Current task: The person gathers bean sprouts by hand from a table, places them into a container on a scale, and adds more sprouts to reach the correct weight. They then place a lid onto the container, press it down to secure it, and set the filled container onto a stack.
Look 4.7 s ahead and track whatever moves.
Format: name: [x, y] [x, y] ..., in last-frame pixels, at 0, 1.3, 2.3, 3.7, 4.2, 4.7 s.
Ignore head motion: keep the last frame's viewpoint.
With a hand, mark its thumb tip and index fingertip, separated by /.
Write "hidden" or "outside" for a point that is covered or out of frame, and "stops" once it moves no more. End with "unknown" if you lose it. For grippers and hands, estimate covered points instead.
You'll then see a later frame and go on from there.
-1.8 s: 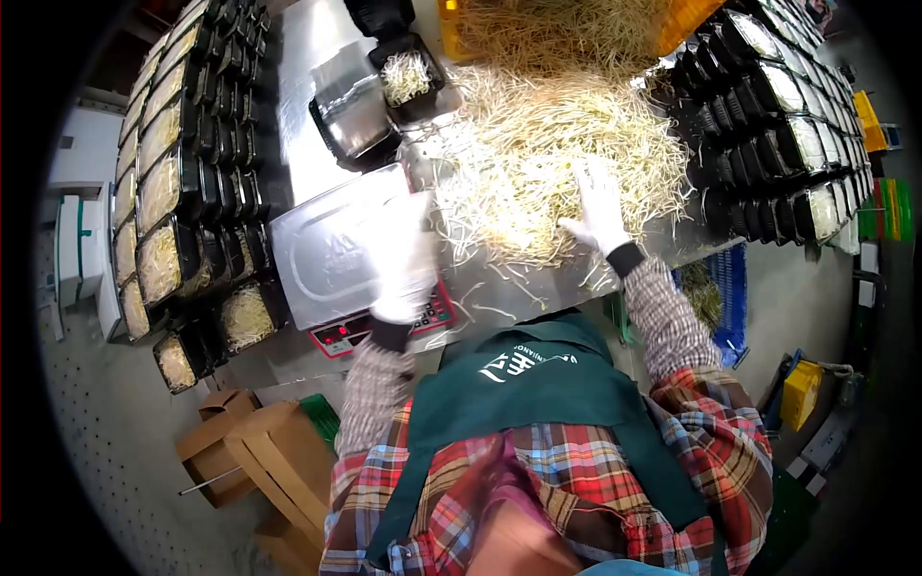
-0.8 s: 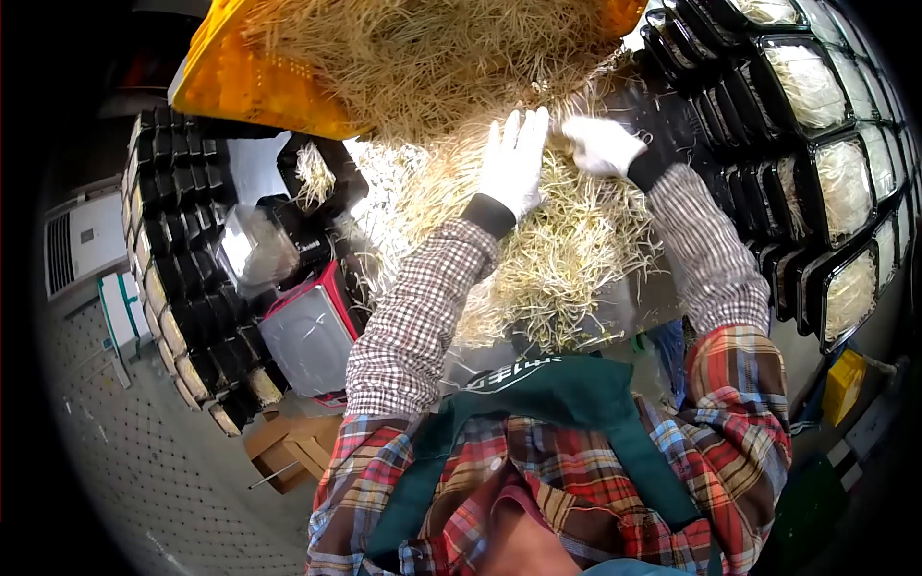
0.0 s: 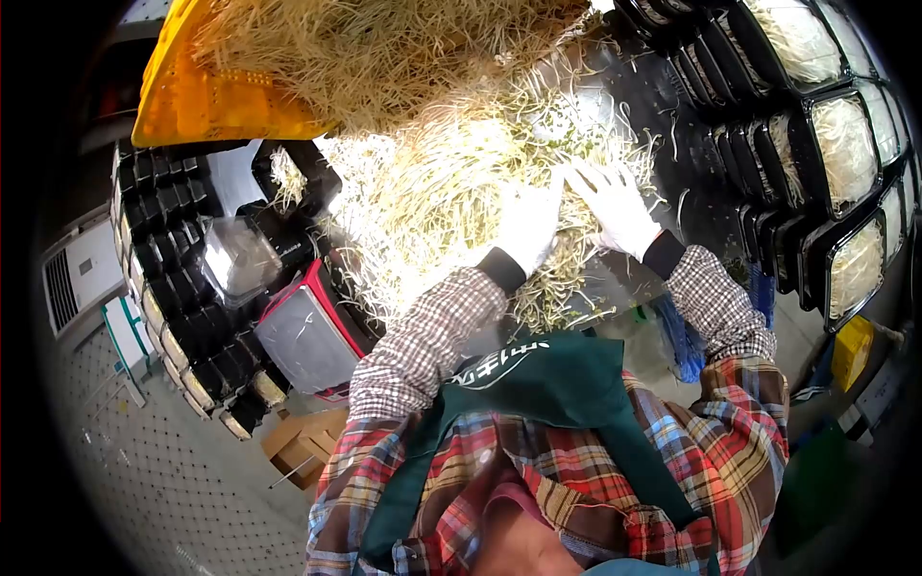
handful of bean sprouts: [573, 216] [441, 279] [433, 293] [416, 282] [418, 297] [397, 269]
left hand: [555, 232]/[554, 173] [415, 290]/[407, 250] [432, 314]/[409, 281] [391, 274]/[381, 256] [392, 298]/[380, 278] [424, 279]/[432, 264]
right hand: [592, 226]/[568, 167] [468, 286]/[432, 261] [466, 296]/[430, 266] [433, 277]/[404, 261] [436, 276]/[419, 243] [408, 288]/[385, 264]

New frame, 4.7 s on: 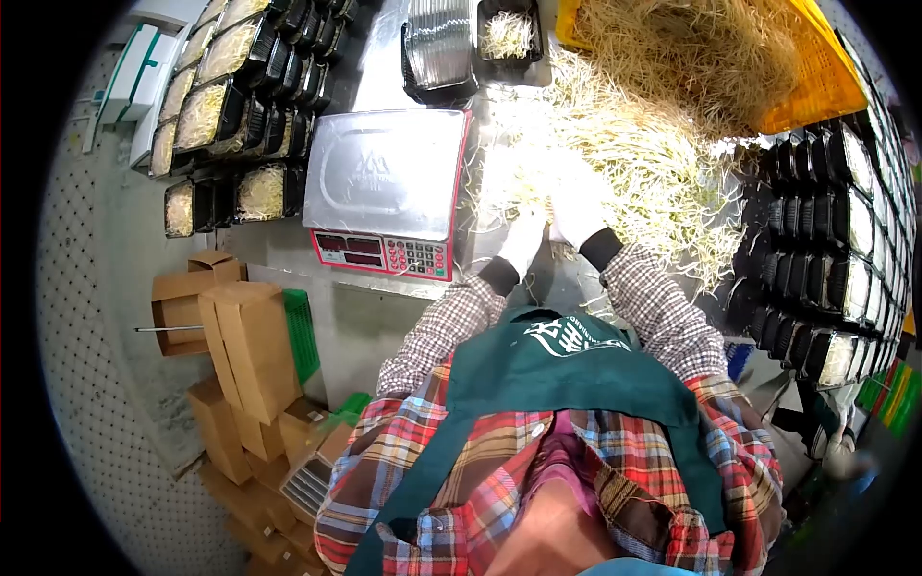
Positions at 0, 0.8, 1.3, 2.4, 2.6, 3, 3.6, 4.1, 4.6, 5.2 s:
black plastic tray: [507, 33] [508, 26] [554, 154] [427, 190] [366, 194] [378, 192] [376, 199] [396, 189] [374, 200] [364, 202]
handful of bean sprouts: [524, 183] [578, 186] [670, 217] [408, 194] [350, 198] [377, 194] [386, 195] [407, 186] [374, 200] [363, 201]
left hand: [523, 212]/[533, 206] [530, 54]/[524, 57] [591, 183]/[586, 177] [399, 216]/[395, 187] [351, 217]/[354, 191] [386, 209]/[372, 154] [378, 236]/[370, 164] [410, 182]/[416, 163] [341, 190]/[345, 150] [335, 226]/[344, 177]
right hand: [543, 201]/[552, 165] [590, 209]/[585, 168] [703, 222]/[703, 194] [438, 195]/[423, 152] [371, 190]/[358, 161] [383, 203]/[365, 163] [433, 210]/[414, 137] [441, 162]/[447, 153] [422, 168]/[407, 143] [420, 212]/[383, 150]

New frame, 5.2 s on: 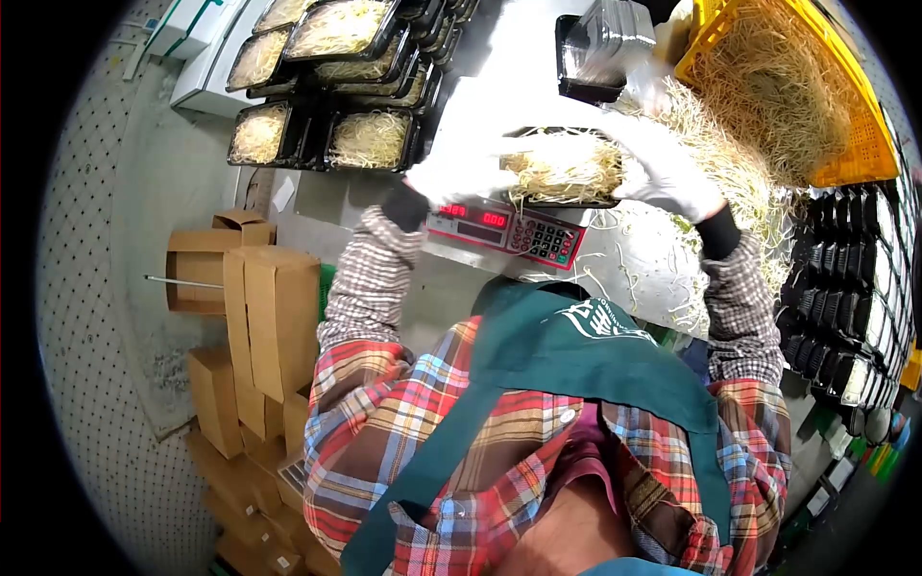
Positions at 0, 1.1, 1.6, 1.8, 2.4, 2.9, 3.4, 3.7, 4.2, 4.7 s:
black plastic tray: [559, 167] [576, 168] [570, 168] [575, 165] [572, 166] [563, 168] [556, 167] [549, 166] [542, 161] [541, 163]
handful of bean sprouts: [559, 166] [582, 168] [567, 165] [580, 159] [572, 166] [566, 164] [556, 166] [555, 167] [555, 163] [540, 162]
left hand: [516, 184]/[527, 138] [555, 191]/[561, 141] [550, 205]/[523, 131] [561, 193]/[551, 139] [541, 191]/[550, 134] [563, 153]/[557, 135] [460, 158]/[423, 113] [577, 198]/[579, 133] [560, 171]/[561, 133] [583, 90]/[582, 61]
right hand: [615, 192]/[601, 124] [720, 151]/[712, 141] [584, 164]/[586, 113] [551, 189]/[547, 169] [598, 185]/[582, 133] [561, 157]/[559, 142] [667, 151]/[665, 131] [579, 164]/[585, 135] [592, 176]/[591, 160] [735, 216]/[748, 195]

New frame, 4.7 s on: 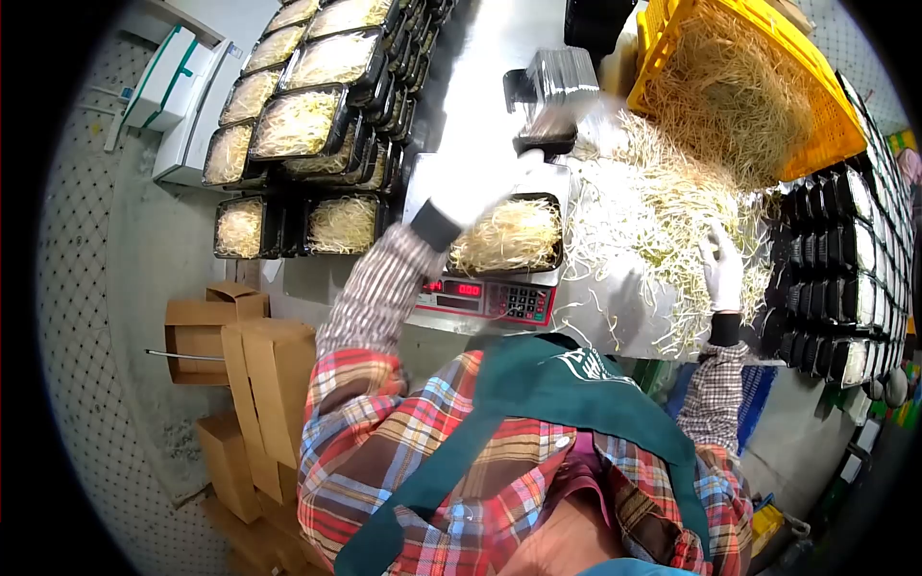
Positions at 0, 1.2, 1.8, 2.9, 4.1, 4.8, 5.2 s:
clear plastic lid: hidden [495, 101] [438, 124] [355, 223] [512, 227] [507, 234] [502, 239]
handful of bean sprouts: [506, 235] [506, 235] [506, 235] [506, 235] [524, 229] [521, 236] [503, 239]
left hand: [529, 164]/[524, 133] [472, 105]/[470, 109] [406, 142]/[401, 142] [341, 263]/[295, 226] [517, 223]/[503, 187] [508, 230]/[502, 198] [456, 214]/[464, 201]
right hand: [701, 245]/[711, 221] [521, 163]/[537, 85] [505, 134]/[500, 82] [468, 81]/[465, 53] [547, 197]/[550, 190] [545, 260]/[551, 260] [548, 261]/[553, 260]

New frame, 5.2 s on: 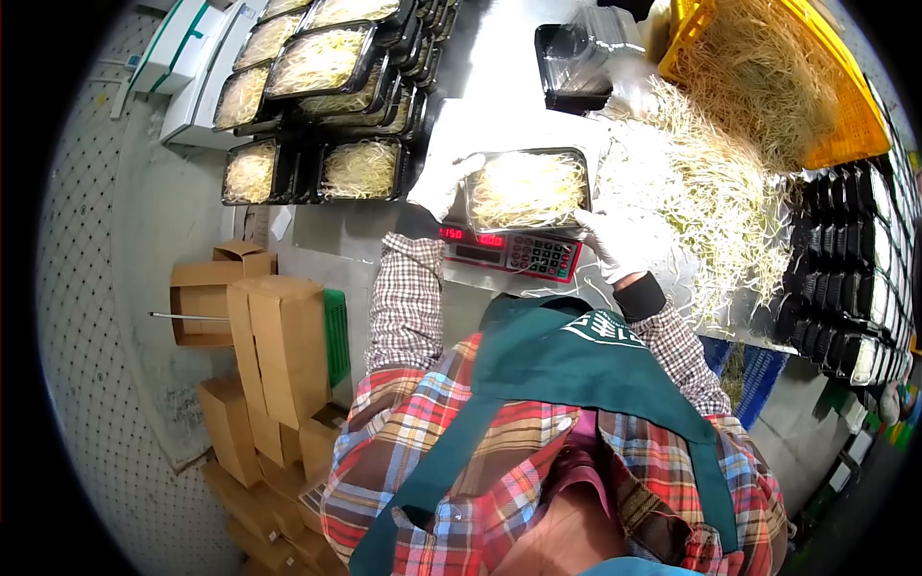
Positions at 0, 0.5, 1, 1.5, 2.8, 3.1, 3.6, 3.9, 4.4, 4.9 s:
black plastic tray: [529, 190] [527, 188] [525, 195] [522, 225] [546, 251] stops
clear plastic lid: [529, 187] [527, 186] [525, 194] [524, 245] [543, 250] stops
handful of bean sprouts: [529, 189] [526, 186] [525, 195] [526, 248] [545, 252] stops
left hand: [481, 158]/[490, 147] [478, 159]/[477, 148] [471, 211]/[465, 206] [479, 231]/[475, 208] [521, 212]/[526, 201] [524, 221]/[530, 208] [525, 217]/[530, 204] [516, 223]/[517, 204] [543, 217]/[544, 202] [539, 211]/[542, 193]
right hand: [576, 213]/[581, 213] [577, 209]/[577, 215] [577, 223]/[592, 213] [547, 222]/[551, 199] [548, 209]/[557, 203] [553, 218]/[561, 212] [552, 214]/[557, 208] [564, 209]/[569, 204] [555, 217]/[562, 205] [551, 223]/[556, 207]

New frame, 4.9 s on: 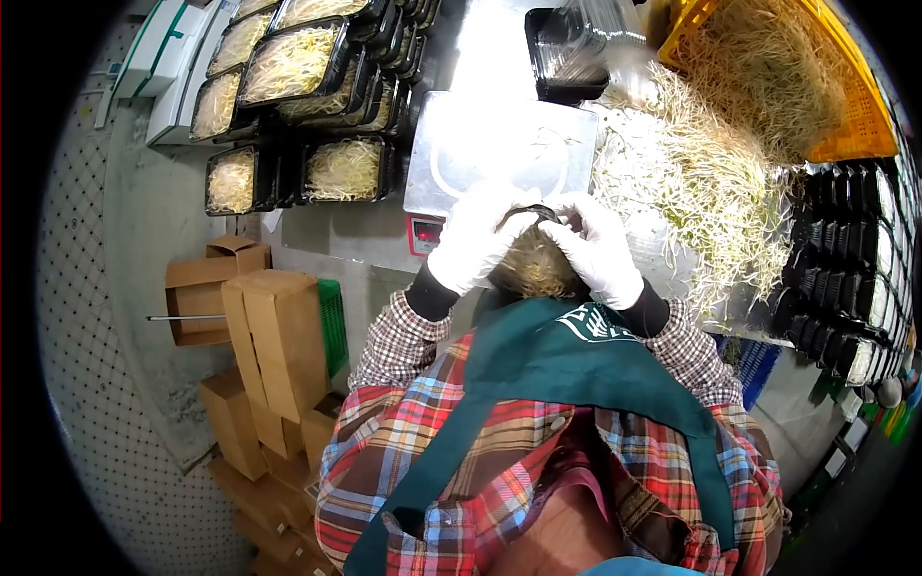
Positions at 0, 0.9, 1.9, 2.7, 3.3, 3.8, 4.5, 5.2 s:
black plastic tray: [536, 256] [540, 258] [541, 267] [536, 258] [531, 205] [530, 187] [547, 222] [552, 235]
clear plastic lid: [534, 261] [538, 262] [540, 271] [533, 261] [531, 205] [530, 187] [551, 252] [558, 255]
handful of bean sprouts: [534, 262] [538, 263] [540, 272] [533, 261] [531, 205] [530, 187] hidden hidden
left hand: [529, 218]/[533, 200] [533, 226]/[544, 199] [530, 236]/[530, 220] [535, 217]/[524, 205] [468, 180]/[466, 168] [461, 202]/[459, 198] [526, 234]/[539, 214] [553, 242]/[538, 198]
right hand: [543, 231]/[547, 214] [545, 225]/[555, 222] [542, 241]/[544, 221] [540, 209]/[538, 207] [589, 181]/[591, 167] [588, 197]/[598, 191] [556, 245]/[555, 217] [576, 225]/[580, 200]

